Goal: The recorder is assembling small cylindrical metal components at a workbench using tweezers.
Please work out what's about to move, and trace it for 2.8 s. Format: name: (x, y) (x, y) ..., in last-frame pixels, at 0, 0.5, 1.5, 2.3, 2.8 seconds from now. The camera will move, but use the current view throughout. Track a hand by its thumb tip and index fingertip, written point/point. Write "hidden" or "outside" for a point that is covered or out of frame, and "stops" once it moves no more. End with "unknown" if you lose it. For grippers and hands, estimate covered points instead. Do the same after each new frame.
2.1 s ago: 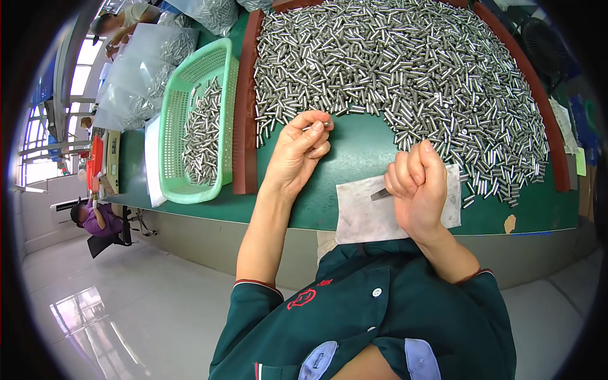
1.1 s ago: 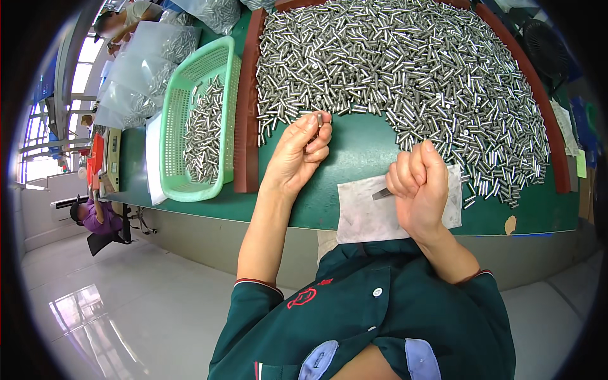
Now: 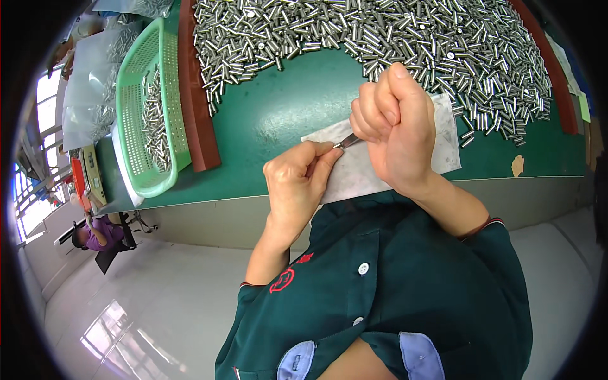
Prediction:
small metal cylinder: (337, 145) (338, 145) hidden (284, 124) (273, 124)
left hand: (333, 151)/(325, 152) (332, 151)/(324, 153) (336, 150)/(326, 152) (270, 121)/(289, 114) (255, 117)/(279, 111)
right hand: (395, 65)/(394, 116) (391, 71)/(388, 121) (351, 105)/(361, 150) (408, 76)/(402, 125) (407, 75)/(401, 124)

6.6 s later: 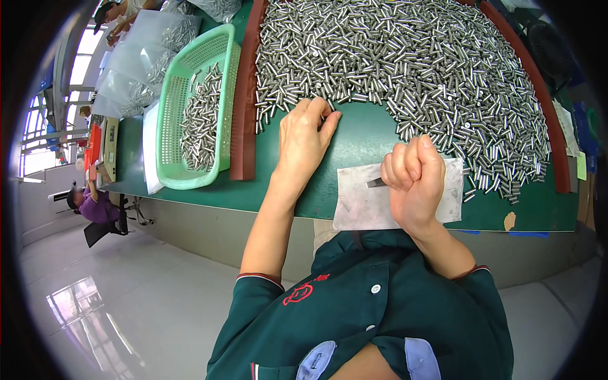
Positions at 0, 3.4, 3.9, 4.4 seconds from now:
left hand: (333, 117)/(321, 116) (317, 108)/(331, 106) (313, 99)/(334, 105) (337, 106)/(334, 103)

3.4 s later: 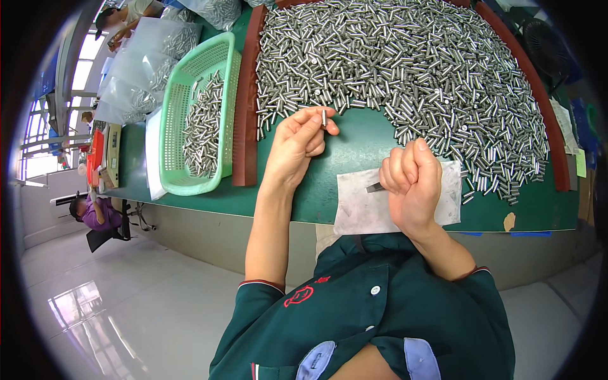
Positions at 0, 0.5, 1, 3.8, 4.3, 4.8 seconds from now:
left hand: (316, 115)/(330, 113) (312, 107)/(333, 112) (336, 113)/(332, 109) (327, 113)/(332, 103) (322, 107)/(334, 105) (332, 111)/(327, 102)

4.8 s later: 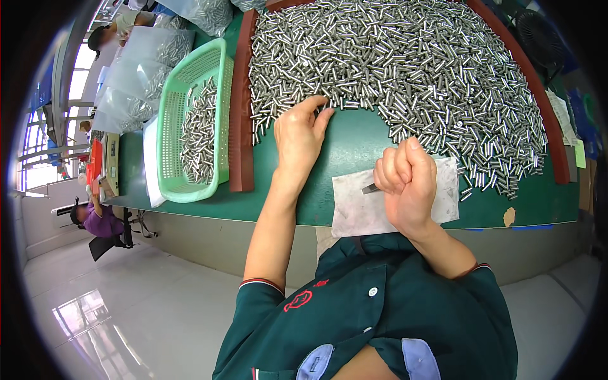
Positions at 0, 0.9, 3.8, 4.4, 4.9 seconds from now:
small metal cylinder: hidden hidden (324, 117) (330, 124) (334, 127)
left hand: (325, 113)/(319, 104) (319, 125)/(313, 121) (320, 119)/(321, 119) (326, 127)/(330, 121) (328, 130)/(332, 126)

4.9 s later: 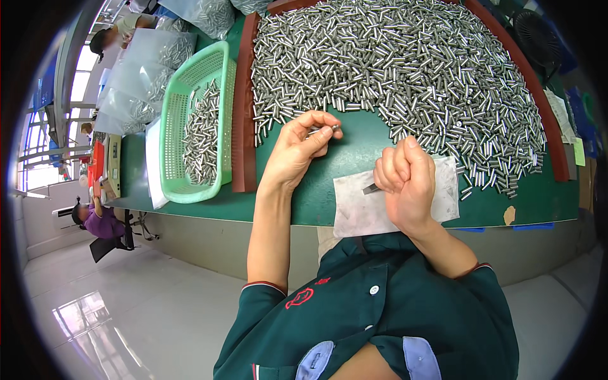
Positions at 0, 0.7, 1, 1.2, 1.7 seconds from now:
small metal cylinder: (335, 127) (356, 189) stops
left hand: (330, 130)/(334, 127) (351, 194)/(344, 196) stops

